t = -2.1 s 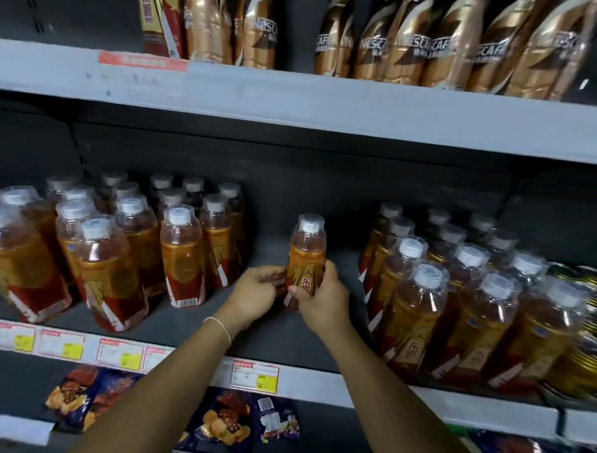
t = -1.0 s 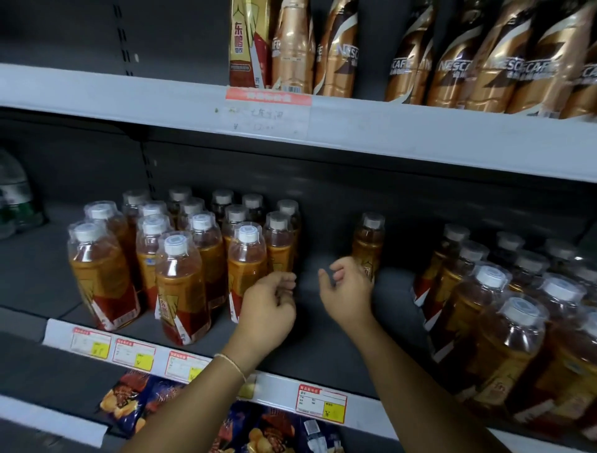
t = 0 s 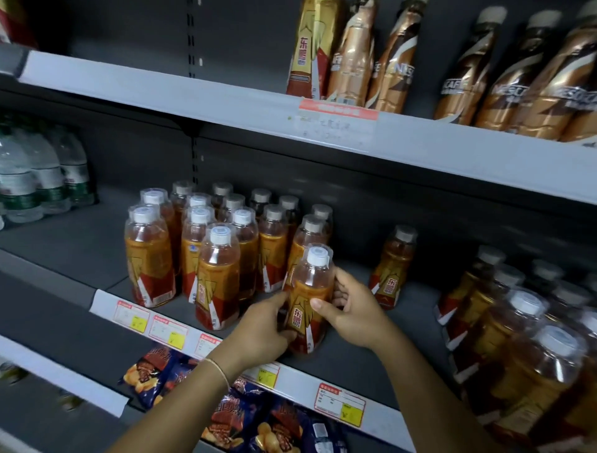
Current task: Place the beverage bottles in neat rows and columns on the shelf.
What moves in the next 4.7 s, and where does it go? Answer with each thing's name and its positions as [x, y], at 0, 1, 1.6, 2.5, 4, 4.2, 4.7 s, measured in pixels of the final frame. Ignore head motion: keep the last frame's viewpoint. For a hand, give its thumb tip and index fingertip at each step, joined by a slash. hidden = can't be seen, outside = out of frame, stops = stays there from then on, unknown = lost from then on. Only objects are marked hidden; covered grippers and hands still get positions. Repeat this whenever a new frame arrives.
amber drink bottle with clear cap: [310, 299] [397, 288] [396, 285] [400, 268] stops
amber drink bottle with clear cap: [306, 241] [306, 241] [306, 241] [306, 258] [399, 309] [399, 308] [401, 304]
left hand: [296, 331]/[304, 293] [385, 320]/[382, 298] [386, 315]/[380, 294] [281, 295]/[286, 284] [380, 342]/[376, 299] [381, 341]/[375, 297] [335, 319]/[341, 297]
right hand: [311, 302]/[312, 271] [390, 309]/[401, 289] [390, 304]/[402, 288] [294, 272]/[313, 260] [387, 333]/[408, 310] [387, 333]/[407, 310] [373, 329]/[380, 322]

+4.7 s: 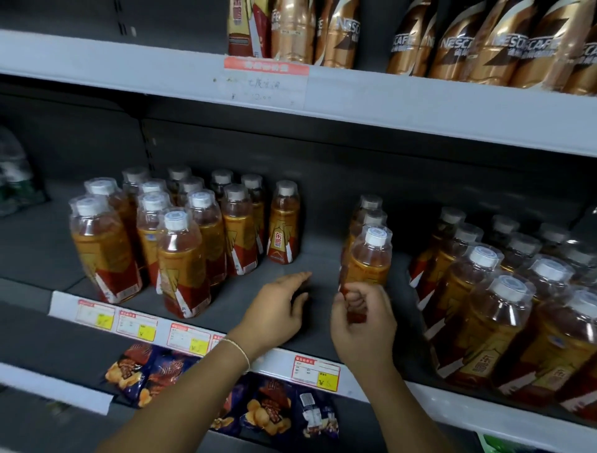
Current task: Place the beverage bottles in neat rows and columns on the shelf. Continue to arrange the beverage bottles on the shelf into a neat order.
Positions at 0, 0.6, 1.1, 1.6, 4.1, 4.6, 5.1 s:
amber drink bottle with clear cap: [364, 215] [364, 215] [364, 215] [364, 215] [364, 215] [395, 212] [399, 213]
amber drink bottle with clear cap: [364, 234] [364, 234] [364, 234] [364, 234] [372, 226] [399, 232] [404, 232]
amber drink bottle with clear cap: [366, 271] [366, 271] [366, 271] [366, 271] [372, 245] [402, 252] [409, 254]
amber drink bottle with clear cap: [182, 264] [182, 263] [252, 283] [343, 304] [366, 305] [395, 310] [403, 314]
left hand: [303, 294]/[309, 271] [131, 284]/[156, 269] [238, 329]/[249, 290] [331, 350]/[339, 317] [349, 236]/[356, 255] [369, 240]/[401, 254] [375, 242]/[406, 257]
right hand: [339, 297]/[345, 290] [155, 289]/[196, 263] [240, 318]/[254, 272] [335, 338]/[358, 301] [347, 342]/[381, 316] [378, 346]/[413, 321] [389, 351]/[422, 327]

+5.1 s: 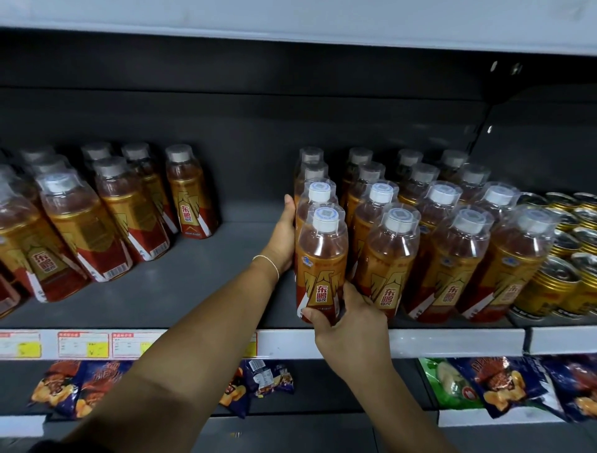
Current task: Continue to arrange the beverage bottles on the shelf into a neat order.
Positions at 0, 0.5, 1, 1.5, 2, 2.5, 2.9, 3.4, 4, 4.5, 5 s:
amber drink bottle with clear cap: [309, 163] [312, 163] [306, 179] stops
amber drink bottle with clear cap: [311, 181] [313, 181] [307, 200] stops
amber drink bottle with clear cap: [313, 205] [317, 204] [311, 224] stops
amber drink bottle with clear cap: [190, 191] [190, 191] [190, 191] [190, 191] [190, 191] [182, 191] [176, 193] [222, 201] [218, 189] [180, 167] [180, 167]
amber drink bottle with clear cap: [132, 209] [132, 209] [132, 209] [132, 209] [132, 209] [132, 209] [132, 209] [132, 209] [132, 209] [114, 199] [143, 222]
left hand: [289, 197]/[323, 207] [293, 197]/[325, 207] [289, 201]/[316, 210] [295, 214]/[327, 225] [258, 221]/[259, 211] [150, 225]/[155, 199] [162, 220]/[167, 196] [206, 209]/[232, 217] [200, 216]/[207, 212] [124, 242]/[140, 230] [133, 255]/[127, 226]
right hand: [306, 305]/[340, 275] [309, 306]/[342, 278] [310, 305]/[345, 274] [309, 306]/[344, 281] [275, 290]/[287, 281] [182, 219]/[206, 206] [189, 219]/[210, 206] [230, 229]/[255, 208] [234, 219]/[254, 207] [146, 238]/[168, 211] [161, 249]/[162, 218]

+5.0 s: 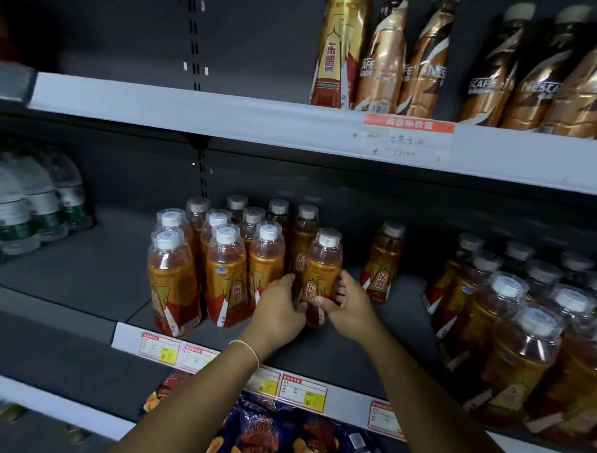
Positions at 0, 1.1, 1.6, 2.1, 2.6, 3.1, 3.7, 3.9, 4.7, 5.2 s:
amber drink bottle with clear cap: [320, 276] [387, 280] [389, 279] [391, 264] stops
amber drink bottle with clear cap: [267, 259] [267, 259] [267, 259] [269, 262] [301, 290] [373, 307] [391, 304] [392, 302] [394, 294] [394, 294]
left hand: [302, 302]/[295, 274] [374, 311]/[367, 286] [358, 304]/[352, 280] [255, 288]/[268, 272] [285, 320]/[290, 283] [357, 344]/[359, 308] [372, 337]/[368, 297] [370, 336]/[368, 297] [292, 301]/[300, 287] [206, 297]/[223, 272]
right hand: [315, 300]/[322, 272] [378, 296]/[392, 276] [384, 297]/[397, 297] [256, 299]/[274, 267] [302, 322]/[312, 282] [361, 332]/[380, 294] [378, 334]/[399, 304] [377, 332]/[400, 299] [338, 315]/[343, 306] [212, 304]/[232, 282]

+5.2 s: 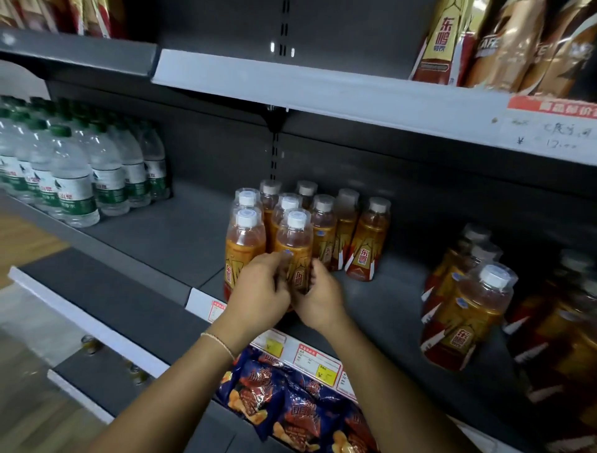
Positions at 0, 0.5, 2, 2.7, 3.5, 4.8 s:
amber drink bottle with clear cap: [457, 252] [457, 252] [457, 252] [457, 252] [457, 252] [502, 248]
amber drink bottle with clear cap: [459, 277] [459, 277] [459, 277] [459, 277] [474, 259] [504, 268]
amber drink bottle with clear cap: [469, 317] [469, 317] [469, 317] [469, 317] [477, 285] [513, 297]
amber drink bottle with clear cap: [294, 252] [345, 292] [473, 350] [465, 348] [465, 346] [513, 365]
left hand: [276, 277]/[292, 255] [326, 275]/[331, 297] [442, 322]/[424, 357] [436, 264]/[456, 279] [442, 273]/[443, 285] [476, 283]/[486, 295]
right hand: [277, 284]/[295, 266] [328, 328]/[353, 302] [452, 384]/[485, 347] [442, 388]/[476, 367] [442, 386]/[464, 385] [495, 410]/[518, 404]

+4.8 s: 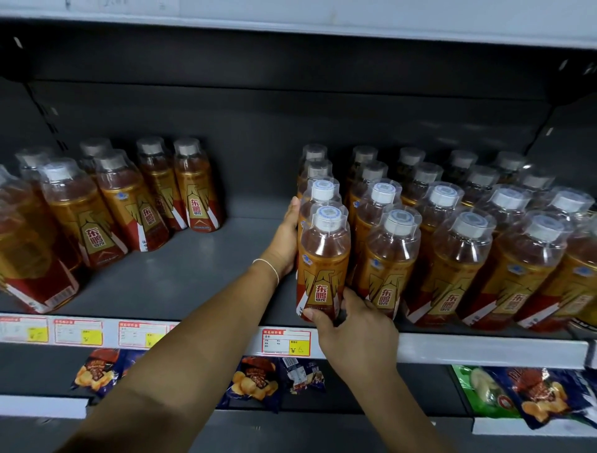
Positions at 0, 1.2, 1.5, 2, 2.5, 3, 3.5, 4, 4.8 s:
amber drink bottle with clear cap: [312, 161] [306, 176] stops
amber drink bottle with clear cap: [313, 179] [307, 197] stops
amber drink bottle with clear cap: [316, 204] [313, 219] stops
amber drink bottle with clear cap: [198, 185] [198, 185] [198, 185] [191, 182] [194, 188] [229, 187] [227, 183] [192, 173] [192, 173]
amber drink bottle with clear cap: [132, 201] [132, 201] [132, 201] [132, 201] [132, 201] [132, 201] [132, 201] [132, 201] [148, 213]
left hand: [297, 201]/[316, 208] [293, 228]/[301, 226] [242, 225]/[246, 216] [156, 187]/[164, 186] [167, 177]/[186, 187] [201, 185]/[235, 199] [202, 186]/[231, 196] [162, 212]/[170, 201] [122, 260]/[132, 233]
right hand: [308, 306]/[333, 293] [319, 318]/[341, 309] [262, 296]/[262, 296] [185, 212]/[212, 203] [203, 215]/[215, 204] [244, 215]/[258, 198] [242, 212]/[260, 200] [211, 217]/[223, 215] [131, 237]/[161, 210]

